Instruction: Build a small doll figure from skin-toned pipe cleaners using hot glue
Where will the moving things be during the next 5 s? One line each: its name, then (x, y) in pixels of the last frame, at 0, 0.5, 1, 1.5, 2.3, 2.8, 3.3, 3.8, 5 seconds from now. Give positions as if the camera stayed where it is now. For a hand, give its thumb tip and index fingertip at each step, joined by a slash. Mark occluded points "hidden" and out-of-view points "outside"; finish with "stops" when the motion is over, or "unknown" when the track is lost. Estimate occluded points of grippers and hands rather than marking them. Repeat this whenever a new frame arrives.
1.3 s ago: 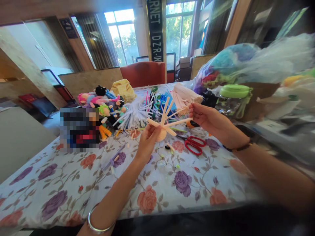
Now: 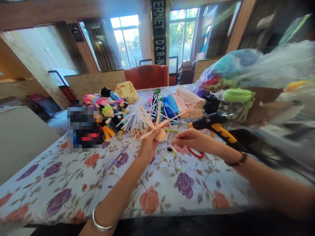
skin-toned pipe cleaner doll figure: (157, 130) (159, 131) (169, 138) (172, 142) (155, 135) (153, 134) (153, 131) (151, 131) (145, 135)
right hand: (174, 140)/(173, 144) (179, 126)/(175, 126) (178, 127)/(177, 129) (176, 135)/(174, 138) (170, 135)/(173, 129) (165, 132)/(166, 126) (164, 133)/(160, 130) (166, 134)/(162, 128) (161, 122)/(159, 127)

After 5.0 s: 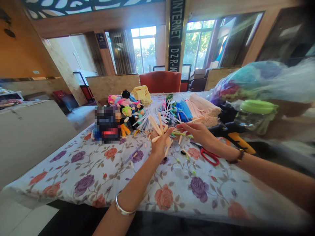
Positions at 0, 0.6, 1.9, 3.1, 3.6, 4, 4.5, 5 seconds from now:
skin-toned pipe cleaner doll figure: (163, 135) (165, 134) hidden (182, 133) (181, 134) (181, 133) (188, 135) (191, 136)
right hand: (179, 124)/(176, 129) (179, 127)/(179, 131) (189, 142)/(186, 144) (191, 135)/(192, 128) (190, 136)/(193, 129) (191, 137)/(195, 131) (190, 136)/(189, 133) (190, 139)/(193, 141)

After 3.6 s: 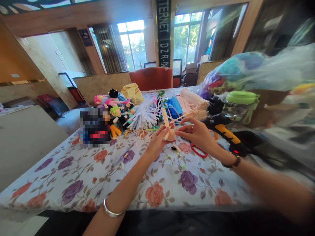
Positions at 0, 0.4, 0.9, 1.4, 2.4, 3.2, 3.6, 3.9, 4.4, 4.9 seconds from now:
skin-toned pipe cleaner doll figure: (169, 131) (169, 130) (175, 132) (178, 132) (169, 129) (169, 128) (172, 131) (178, 135) (174, 132) (173, 133)
left hand: (170, 128)/(174, 124) (171, 128)/(174, 125) (177, 133)/(175, 134) (180, 138)/(177, 138) (169, 126)/(172, 126) (169, 128)/(163, 129) (174, 132)/(173, 131) (180, 138)/(180, 137) (170, 128)/(168, 131) (170, 128)/(166, 131)
right hand: (177, 132)/(181, 125) (177, 133)/(182, 126) (177, 132)/(177, 129) (176, 135)/(181, 137) (178, 132)/(182, 133) (179, 130)/(181, 131) (179, 129)/(176, 127) (179, 130)/(178, 134) (177, 131)/(177, 132) (174, 139)/(175, 131)

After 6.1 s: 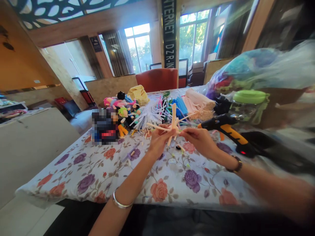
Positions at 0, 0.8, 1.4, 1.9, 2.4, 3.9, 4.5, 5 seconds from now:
skin-toned pipe cleaner doll figure: (173, 129) (166, 127) (168, 127) (165, 125) (164, 124) (168, 125) stops
black and orange hot glue gun: (224, 125) (224, 125) (224, 125) (224, 125) hidden (208, 122) stops
left hand: (176, 130)/(168, 130) (167, 124)/(162, 122) (169, 125)/(166, 123) (165, 123)/(164, 122) (168, 127)/(162, 121) (169, 127)/(165, 120) stops
right hand: (180, 134)/(181, 139) (188, 128)/(189, 133) (192, 125)/(193, 131) (224, 121)/(238, 132) unknown

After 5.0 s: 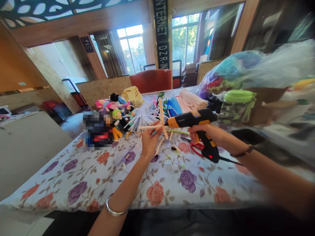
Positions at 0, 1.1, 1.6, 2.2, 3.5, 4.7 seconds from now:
black and orange hot glue gun: (199, 123) (201, 122) (202, 121) (203, 120) (207, 118) (211, 115)
right hand: (188, 132)/(194, 137) (190, 129)/(196, 136) (191, 129)/(198, 134) (192, 127)/(199, 133) (195, 125)/(203, 129) (197, 123)/(206, 125)

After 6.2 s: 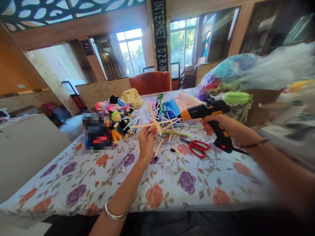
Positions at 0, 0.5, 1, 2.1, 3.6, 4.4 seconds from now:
black and orange hot glue gun: (212, 115) (212, 115) (213, 115) (211, 116) (207, 118) (205, 120)
right hand: (200, 122)/(209, 124) (200, 122)/(207, 125) (200, 122)/(205, 126) (198, 123)/(201, 127) (194, 126)/(197, 130) (192, 128)/(195, 131)

